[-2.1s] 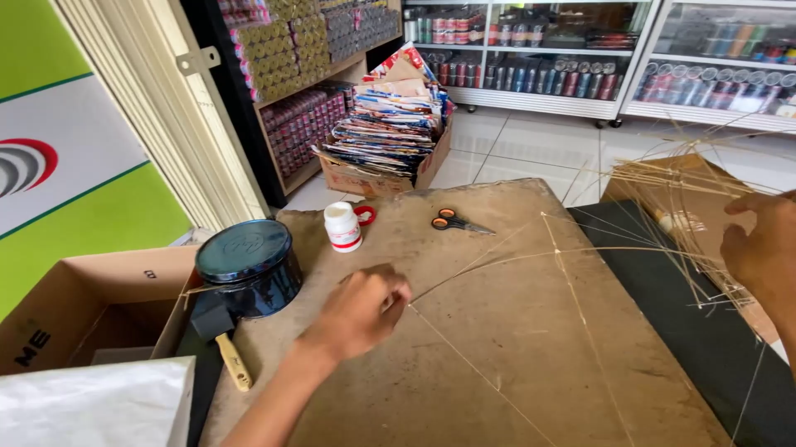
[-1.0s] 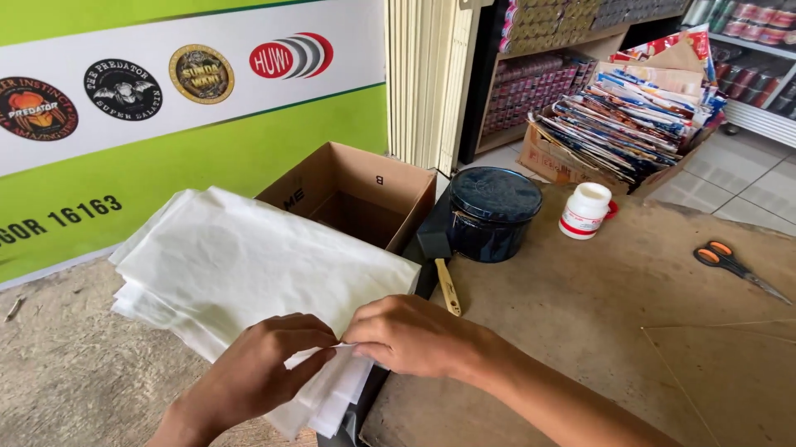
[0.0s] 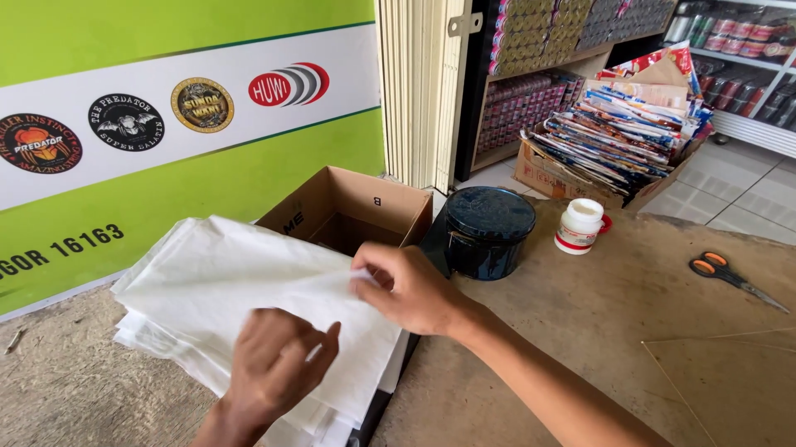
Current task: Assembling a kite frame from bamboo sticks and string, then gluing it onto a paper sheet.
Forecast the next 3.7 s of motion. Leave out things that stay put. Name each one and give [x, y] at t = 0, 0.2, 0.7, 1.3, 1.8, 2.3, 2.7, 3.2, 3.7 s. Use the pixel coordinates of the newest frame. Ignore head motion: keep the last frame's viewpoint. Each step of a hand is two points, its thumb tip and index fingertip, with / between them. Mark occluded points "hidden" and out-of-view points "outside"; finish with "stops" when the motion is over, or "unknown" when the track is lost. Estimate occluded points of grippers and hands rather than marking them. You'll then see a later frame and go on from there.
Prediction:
bamboo and string kite frame: [740, 372] [740, 372] [740, 372] [740, 372] [740, 372] [740, 372] [740, 372] [740, 372] outside
white paper sheet: [255, 292] [259, 281] [312, 225] [336, 203] [374, 172] [543, 199] [649, 328] [640, 385] [606, 372]
left hand: [336, 328]/[313, 348] [353, 315]/[353, 309] [356, 282]/[354, 262] [353, 281]/[355, 266] [349, 271]/[345, 247] [241, 148]/[109, 83] [405, 139]/[363, 169] [507, 209]/[502, 216] [499, 216]/[496, 215]
right hand: [348, 286]/[363, 295] [368, 267]/[362, 251] [386, 203]/[381, 200] [419, 156]/[411, 156] [496, 27]/[497, 41] outside outside outside outside

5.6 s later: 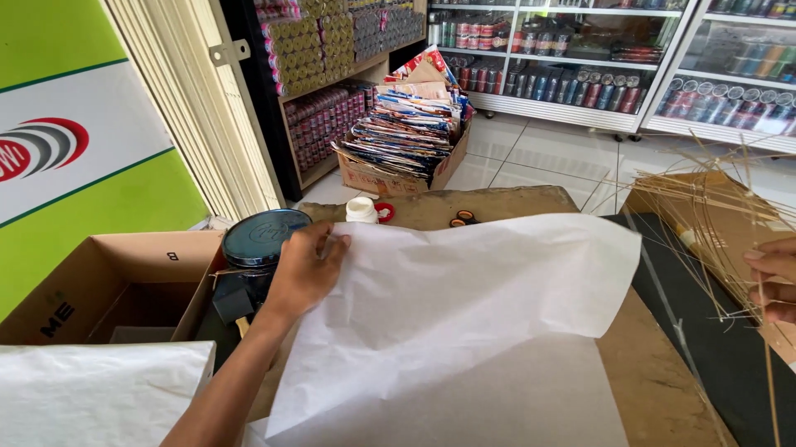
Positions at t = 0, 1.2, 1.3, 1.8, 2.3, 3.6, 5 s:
bamboo and string kite frame: [762, 310] [725, 316] [716, 315] [618, 286] [568, 282] [535, 293] [591, 277]
white paper sheet: [448, 341] [495, 348] [494, 350] [497, 354] [500, 353] [495, 351] [521, 354]
left hand: [345, 239]/[337, 256] [366, 250]/[366, 262] [362, 259]/[361, 271] [374, 261]/[356, 280] [468, 308]/[458, 263] [522, 342]/[508, 285] [513, 361]/[505, 291]
right hand: [749, 266]/[752, 247] [698, 276]/[696, 276] [687, 276]/[688, 278] [611, 265]/[614, 266] [569, 257]/[570, 263] [496, 267]/[500, 267] [531, 254]/[535, 250]

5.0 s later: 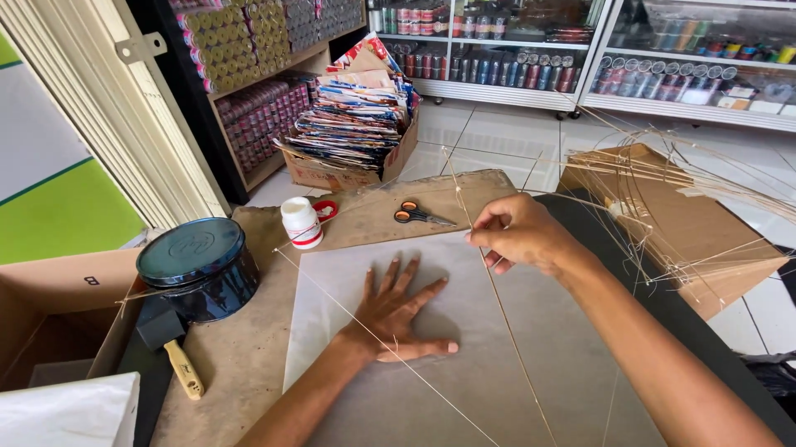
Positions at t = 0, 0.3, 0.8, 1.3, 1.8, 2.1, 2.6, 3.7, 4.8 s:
bamboo and string kite frame: [488, 271] [480, 273] [458, 302] [483, 317] [488, 319] [494, 317] [495, 318] [429, 312] [384, 297]
left hand: [455, 351]/[447, 281] [464, 349]/[451, 279] [459, 350]/[446, 279] [492, 346]/[475, 281] [497, 347]/[479, 283] [478, 343]/[466, 281] [466, 340]/[458, 275] [360, 295]/[365, 278] [351, 202]/[349, 195]
right hand: [466, 242]/[471, 237] [459, 244]/[462, 238] [437, 273]/[443, 269] [469, 294]/[472, 292] [476, 292]/[477, 293] [481, 291]/[483, 291] [483, 289]/[488, 300] [412, 282]/[415, 287] [367, 273]/[372, 267]

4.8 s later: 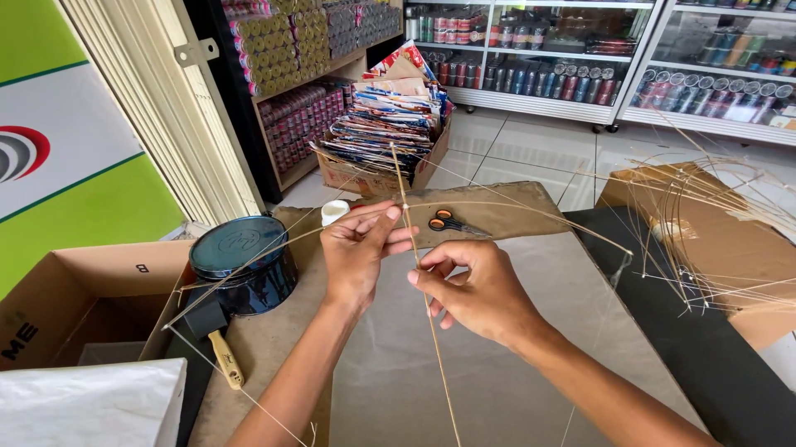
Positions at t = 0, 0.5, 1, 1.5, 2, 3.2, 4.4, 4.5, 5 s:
bamboo and string kite frame: [427, 304] [422, 296] [400, 291] [385, 297] [378, 292] stops
left hand: [398, 209]/[395, 201] [371, 207]/[368, 202] [353, 194]/[351, 189] [351, 191]/[348, 186] [336, 187]/[336, 182] stops
right hand: [413, 279]/[417, 274] [425, 279]/[427, 272] [545, 241]/[538, 243] [335, 239]/[336, 194] [330, 230]/[324, 200] [324, 224]/[328, 223] [349, 260]/[338, 238] [345, 255]/[333, 232] [340, 228]/[324, 200]

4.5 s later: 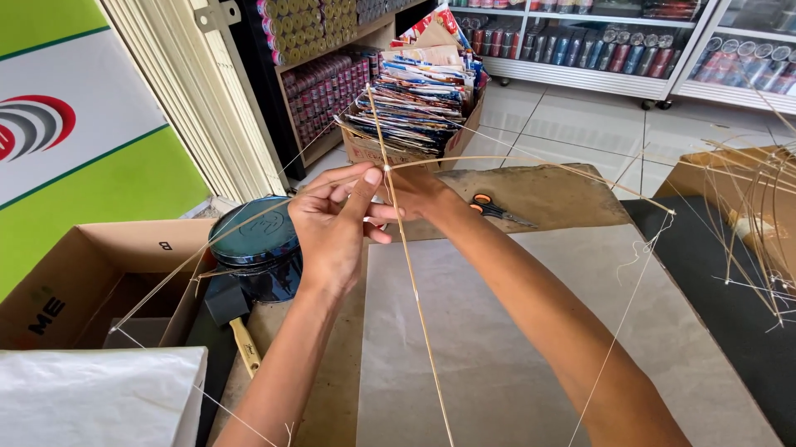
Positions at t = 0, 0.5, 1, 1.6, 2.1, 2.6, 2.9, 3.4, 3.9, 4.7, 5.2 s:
bamboo and string kite frame: [417, 296] [416, 294] [418, 290] [395, 293] [392, 297] [390, 298] [389, 295] [388, 295] [391, 298] stops
left hand: [377, 173]/[374, 168] [375, 171]/[374, 164] [378, 168]/[375, 162] [356, 166]/[352, 159] stops
right hand: [375, 244]/[363, 218] [371, 214]/[354, 183] [438, 215]/[446, 171] [590, 252]/[599, 223] [648, 230]/[651, 180] [642, 240]/[645, 194] [646, 234]/[631, 195] [644, 237]/[628, 202] [645, 229]/[625, 204] [656, 228]/[636, 207] [660, 216]/[621, 201]

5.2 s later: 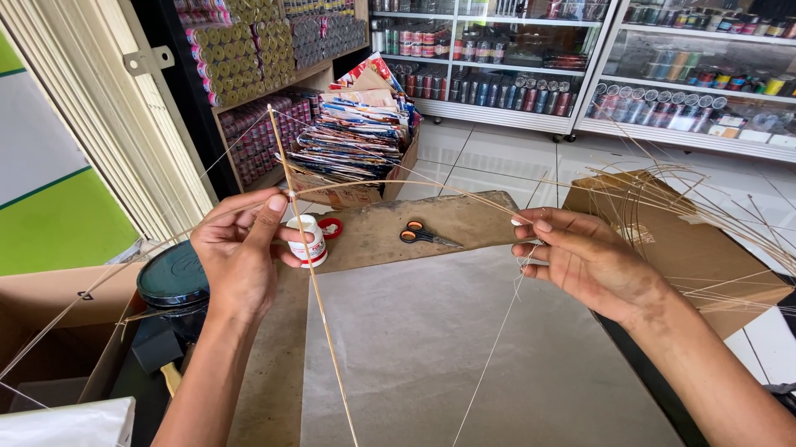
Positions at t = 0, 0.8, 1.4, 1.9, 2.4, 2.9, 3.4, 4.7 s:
bamboo and string kite frame: [325, 319] [328, 317] [330, 322] [332, 316] [354, 321] [389, 306] [401, 278] [330, 306]
left hand: [280, 198]/[278, 191] [285, 200]/[284, 194] [286, 202]/[285, 194] [291, 204]/[291, 197] [317, 207]/[318, 205] [346, 193]/[344, 191] [347, 159]/[346, 163] [330, 194]/[328, 195]
right hand: [539, 227]/[513, 217] [542, 231]/[534, 225] [552, 225]/[537, 225] [550, 236]/[543, 228] [580, 213]/[587, 190] [575, 235]/[651, 184] [409, 326]/[443, 267] [553, 231]/[562, 207]

